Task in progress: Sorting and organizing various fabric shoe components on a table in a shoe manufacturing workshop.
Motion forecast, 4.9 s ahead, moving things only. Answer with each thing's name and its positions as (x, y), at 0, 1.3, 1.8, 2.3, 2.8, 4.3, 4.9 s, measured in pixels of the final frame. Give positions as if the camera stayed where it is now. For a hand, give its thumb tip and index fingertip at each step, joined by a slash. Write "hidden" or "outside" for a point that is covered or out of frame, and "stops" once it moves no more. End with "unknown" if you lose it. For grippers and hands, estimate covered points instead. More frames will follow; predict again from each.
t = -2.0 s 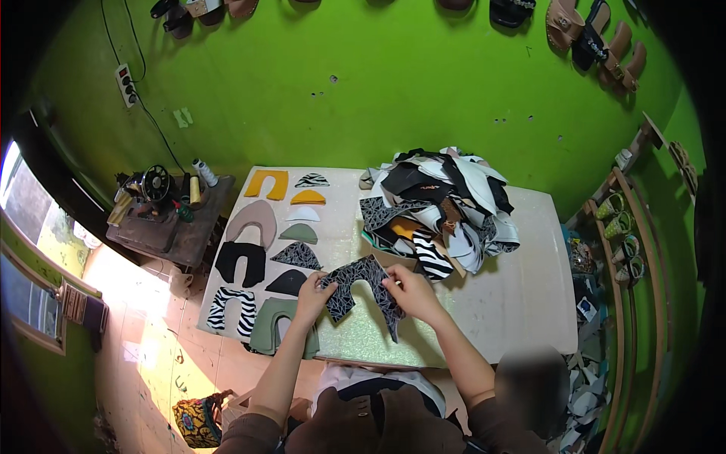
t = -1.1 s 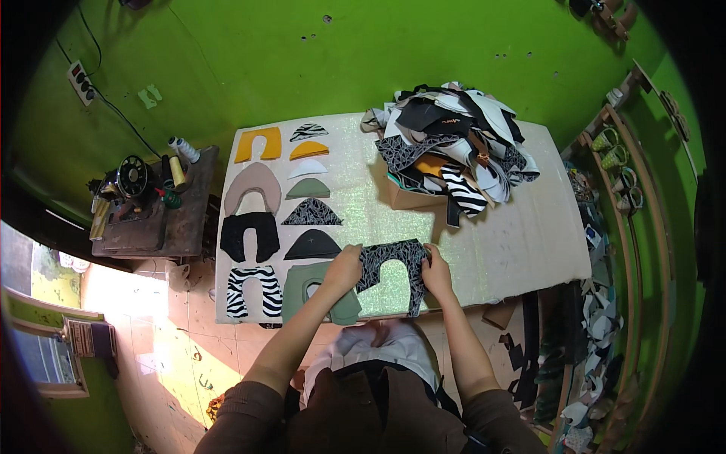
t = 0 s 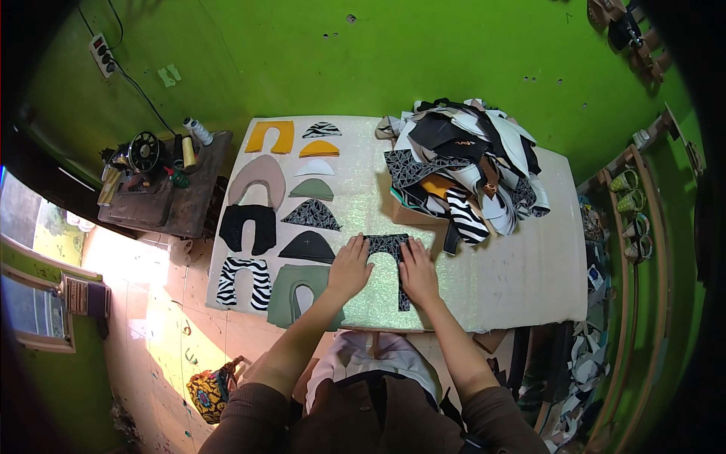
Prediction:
black patterned U-shaped fabric piece: (386, 245) (445, 263) (445, 263) (445, 263) (445, 263) hidden hidden
black patterned U-shaped fabric piece: hidden (506, 190) (500, 210) (497, 230) (457, 206) (385, 243) (381, 244)
left hand: (371, 265)/(366, 241) (489, 207)/(493, 199) (498, 196)/(502, 200) (488, 242)/(483, 236) (440, 221)/(438, 219) (364, 250)/(355, 247) (363, 256)/(354, 239)
right hand: (403, 264)/(406, 244) (514, 196)/(517, 172) (514, 238)/(516, 210) (527, 230)/(529, 203) (483, 228)/(481, 204) (411, 244)/(413, 235) (404, 247)/(411, 230)

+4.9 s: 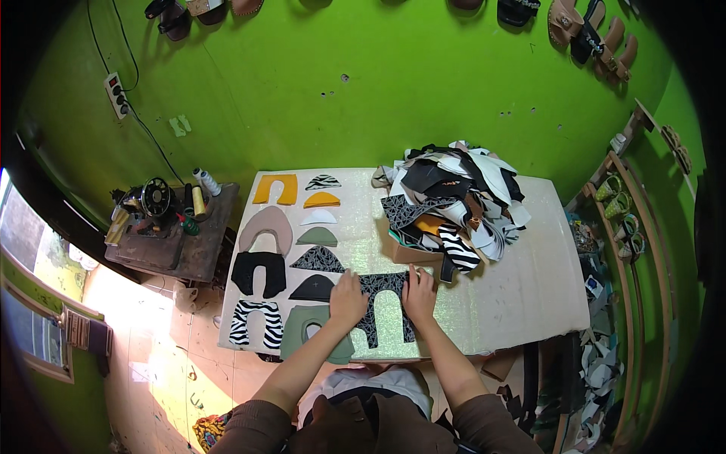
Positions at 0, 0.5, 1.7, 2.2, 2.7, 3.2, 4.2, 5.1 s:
black patterned U-shaped fabric piece: (404, 210) (404, 210) (405, 210) (420, 220) (443, 219) (491, 189) (391, 256) (383, 283)
left hand: (367, 295)/(358, 280) (374, 300)/(367, 278) (377, 244)/(376, 223) (363, 241)/(361, 223) (392, 240)/(397, 230) (420, 215)/(419, 203) (362, 278)/(364, 276) (361, 299)/(353, 299)
right hand: (405, 284)/(410, 268) (390, 294)/(394, 275) (405, 232)/(413, 212) (436, 215)/(445, 202) (456, 214)/(461, 197) (510, 188)/(514, 163) (425, 270)/(425, 236) (411, 292)/(401, 280)

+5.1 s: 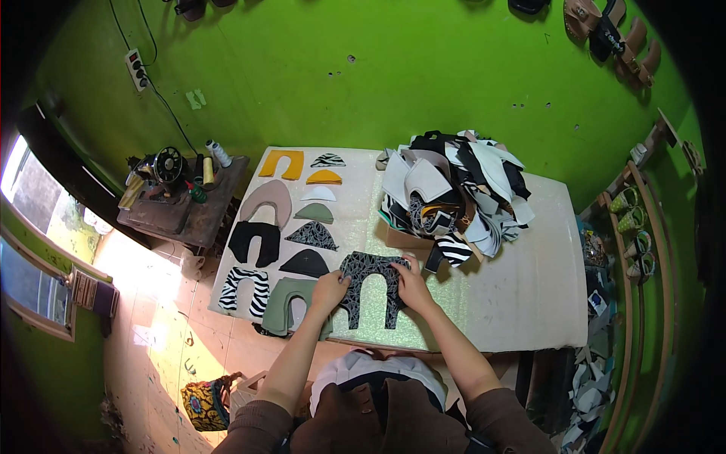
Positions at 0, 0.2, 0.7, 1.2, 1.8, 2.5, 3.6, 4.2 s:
black patterned U-shaped fabric piece: (373, 266) (373, 266) (379, 266) (381, 266) (387, 270) stops
black patterned U-shaped fabric piece: hidden hidden (428, 215) (428, 215) (428, 215) (430, 226) (487, 153) (510, 117)
bunch of white fabric pieces: (414, 178) (414, 178) (414, 178) (414, 178) (414, 178) (414, 178) (448, 138) (473, 105)
left hand: (349, 279)/(342, 279) (347, 280)/(340, 281) (346, 280)/(340, 274) (372, 288)/(373, 262) (387, 258)/(388, 233) (404, 217)/(411, 196) (435, 219)/(428, 190) (443, 206)/(432, 181)
right hand: (400, 279)/(392, 265) (403, 278)/(395, 263) (407, 279)/(403, 264) (383, 288)/(393, 267) (395, 275)/(392, 258) (447, 230)/(438, 226) (495, 154)/(493, 140) (531, 121)/(525, 102)

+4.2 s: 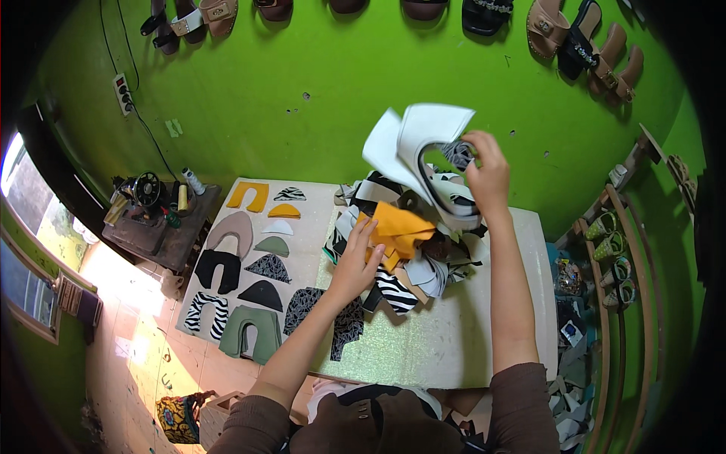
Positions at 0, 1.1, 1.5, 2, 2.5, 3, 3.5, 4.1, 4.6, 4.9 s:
black patterned U-shaped fabric piece: (456, 153) (388, 228) (383, 234) (450, 154) (456, 172) (428, 167) (361, 214) (328, 300) (335, 300) (336, 305)
black patterned U-shaped fabric piece: hidden hidden hidden (430, 198) (443, 214) stops
bunch of white fabric pieces: (417, 142) (439, 203) (439, 203) hidden hidden hidden hidden hidden hidden hidden
left hand: (382, 247)/(374, 221) (352, 237)/(332, 219) (358, 251)/(346, 231) (411, 192)/(390, 170) (412, 228)/(396, 198) (391, 216)/(365, 188) (307, 234)/(314, 235) (304, 305)/(301, 298) (315, 320)/(316, 301) (326, 287)/(327, 277)
right hand: (480, 155)/(472, 136) (428, 231)/(430, 216) (410, 239)/(418, 229) (479, 154)/(481, 151) (483, 170)/(477, 164) (481, 162)/(477, 153) (404, 238)/(399, 227) (350, 318)/(352, 295) (350, 323)/(356, 310) (358, 316)/(356, 307)

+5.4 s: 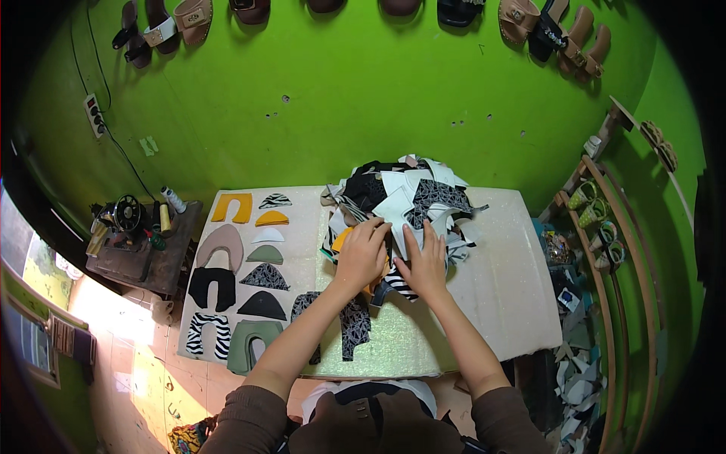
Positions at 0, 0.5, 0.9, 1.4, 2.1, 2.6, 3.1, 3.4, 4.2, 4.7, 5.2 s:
black patterned U-shaped fabric piece: hidden hidden (365, 243) (322, 302) (334, 302) (330, 302) (332, 301) (332, 301) (328, 300) (334, 303) (334, 303)
black patterned U-shaped fabric piece: (437, 195) (437, 195) (437, 195) (437, 195) (437, 195) (437, 195) (437, 195) (437, 195) (437, 195) (437, 195) (418, 208)
left hand: (381, 244)/(386, 226) (387, 240)/(388, 226) (339, 240)/(340, 236) (296, 288)/(297, 283) (321, 308)/(316, 290) (329, 315)/(327, 293) (329, 318)/(326, 291) (331, 326)/(325, 301) (354, 303)/(348, 276) (412, 252)/(405, 231) (412, 240)/(388, 227)
right hand: (400, 259)/(407, 225) (418, 246)/(409, 218) (397, 253)/(395, 234) (355, 299)/(358, 286) (353, 313)/(356, 290) (339, 314)/(338, 293) (339, 316)/(342, 293) (340, 318)/(345, 298) (360, 326)/(356, 311) (424, 243)/(433, 224) (429, 245)/(428, 233)

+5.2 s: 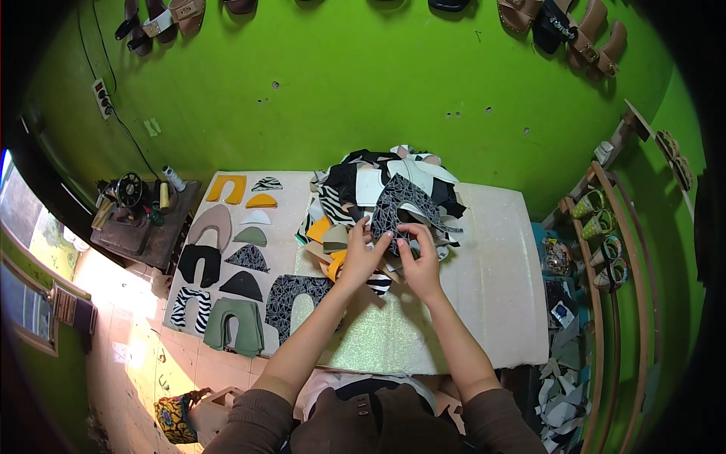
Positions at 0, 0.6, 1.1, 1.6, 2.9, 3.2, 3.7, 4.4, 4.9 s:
black patterned U-shaped fabric piece: (398, 201) (374, 245) (342, 246) (362, 259) (304, 290) (301, 286) (302, 294) stops
black patterned U-shaped fabric piece: hidden hidden (364, 180) (364, 180) (364, 180) (364, 180) (364, 180) (394, 184) (329, 274)
white U-shaped fabric piece: hidden hidden hidden (359, 226) (359, 226) (359, 226) (366, 226) (379, 212) (379, 212)
left hand: (390, 234)/(370, 218) (353, 262)/(360, 251) (344, 253)/(333, 248) (344, 268)/(338, 262) (293, 292)/(294, 282) (295, 288)/(297, 274) (328, 257)/(330, 238) (354, 192)/(327, 144) (298, 276)/(298, 273)
right hand: (404, 241)/(404, 229) (396, 234)/(386, 210) (357, 242)/(358, 234) (384, 248)/(371, 236) (332, 297)/(339, 281) (323, 305)/(327, 287) (378, 255)/(374, 226) (412, 192)/(414, 178) (347, 286)/(354, 258)

